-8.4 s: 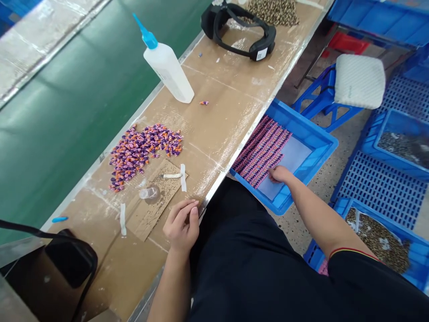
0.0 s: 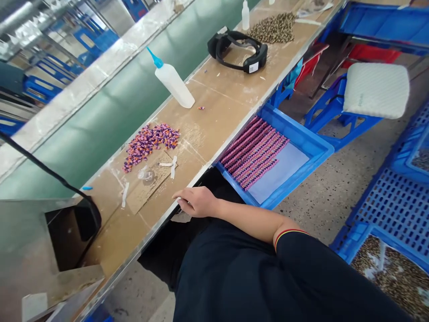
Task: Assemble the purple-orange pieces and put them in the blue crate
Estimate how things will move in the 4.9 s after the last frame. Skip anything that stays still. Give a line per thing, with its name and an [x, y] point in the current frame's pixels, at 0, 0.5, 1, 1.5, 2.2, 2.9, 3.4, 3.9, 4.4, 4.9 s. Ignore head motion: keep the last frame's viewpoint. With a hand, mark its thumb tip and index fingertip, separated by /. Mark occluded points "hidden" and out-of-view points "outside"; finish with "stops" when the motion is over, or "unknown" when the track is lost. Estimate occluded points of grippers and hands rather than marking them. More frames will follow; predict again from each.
small purple-orange piece: hidden hidden hidden hidden [138, 170] [135, 182] [119, 183] [111, 188] stops
small pink piece: hidden hidden hidden [108, 189] [118, 189] [117, 189] [120, 190] [110, 192] stops
right hand: [174, 201]/[170, 199] [152, 205]/[143, 205] [145, 181]/[145, 182] [150, 161]/[150, 164] [133, 170]/[138, 169] [134, 180]/[138, 182] [122, 181]/[117, 185] [113, 187]/[109, 188] [118, 191]/[111, 191] [119, 192]/[109, 193]

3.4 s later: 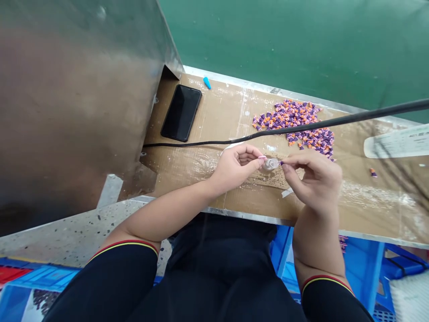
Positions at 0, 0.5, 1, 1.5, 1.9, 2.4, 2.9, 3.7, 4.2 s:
small purple-orange piece: [281, 163] [278, 166] [271, 165] [271, 165] [271, 166] [276, 164] [283, 165] [299, 197] [361, 233]
small pink piece: [263, 159] [265, 160] [268, 162] [270, 163] [270, 164] [275, 162] [282, 163] [297, 196] [359, 232]
left hand: [271, 162]/[262, 160] [277, 162]/[267, 162] [277, 165]/[271, 162] [270, 166]/[273, 166] [268, 169]/[272, 170] [269, 173]/[280, 168] [268, 171]/[279, 162] [266, 165]/[275, 161] [263, 161]/[268, 158]
right hand: [283, 164]/[281, 166] [280, 168]/[279, 166] [271, 168]/[269, 164] [268, 169]/[269, 165] [268, 168]/[268, 167] [272, 168]/[273, 167] [282, 168]/[286, 164] [303, 200]/[299, 190] [364, 231]/[361, 229]

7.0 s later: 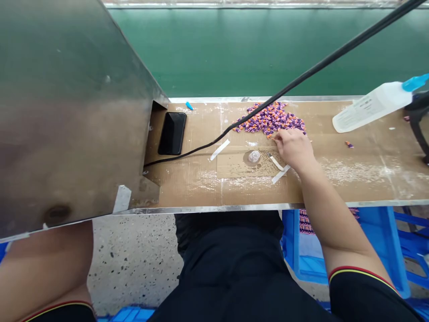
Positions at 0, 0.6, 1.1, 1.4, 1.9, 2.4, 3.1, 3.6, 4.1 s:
small purple-orange piece: [276, 138] [259, 153] [256, 155] [257, 151] [250, 150] [246, 151] stops
small pink piece: hidden hidden [198, 204] [240, 161] [241, 149] stops
right hand: [275, 140]/[272, 141] [263, 156]/[260, 156] [260, 154]/[257, 156] [261, 152]/[257, 153] [249, 151]/[253, 151] [245, 155]/[243, 150] [244, 156]/[239, 154] stops

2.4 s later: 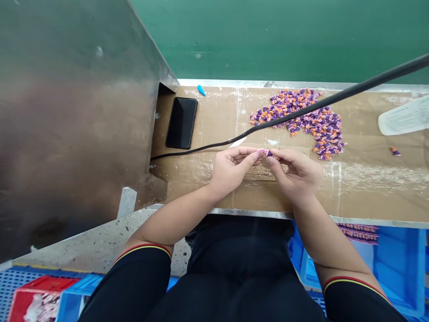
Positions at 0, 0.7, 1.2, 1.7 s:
left hand: [268, 154]/[263, 152] [266, 160]/[265, 160] [263, 161]/[267, 162] [263, 164]/[269, 157]

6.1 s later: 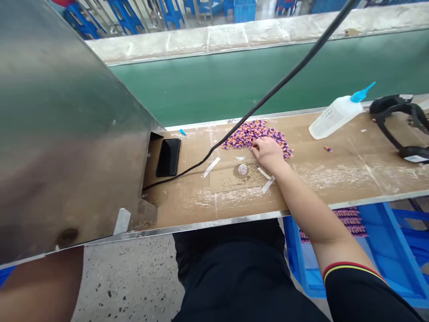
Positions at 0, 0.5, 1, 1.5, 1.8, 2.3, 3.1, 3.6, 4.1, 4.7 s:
small purple-orange piece: [253, 143] [259, 147] [253, 156] [244, 168] [243, 166] [240, 166] [231, 168] stops
small pink piece: hidden hidden hidden [185, 217] [227, 172] [230, 167] stops
right hand: [251, 148]/[251, 148] [259, 149]/[259, 150] [254, 157]/[251, 157] [245, 169]/[243, 171] [244, 166]/[242, 168] [241, 167]/[240, 166] [232, 171]/[228, 169] stops

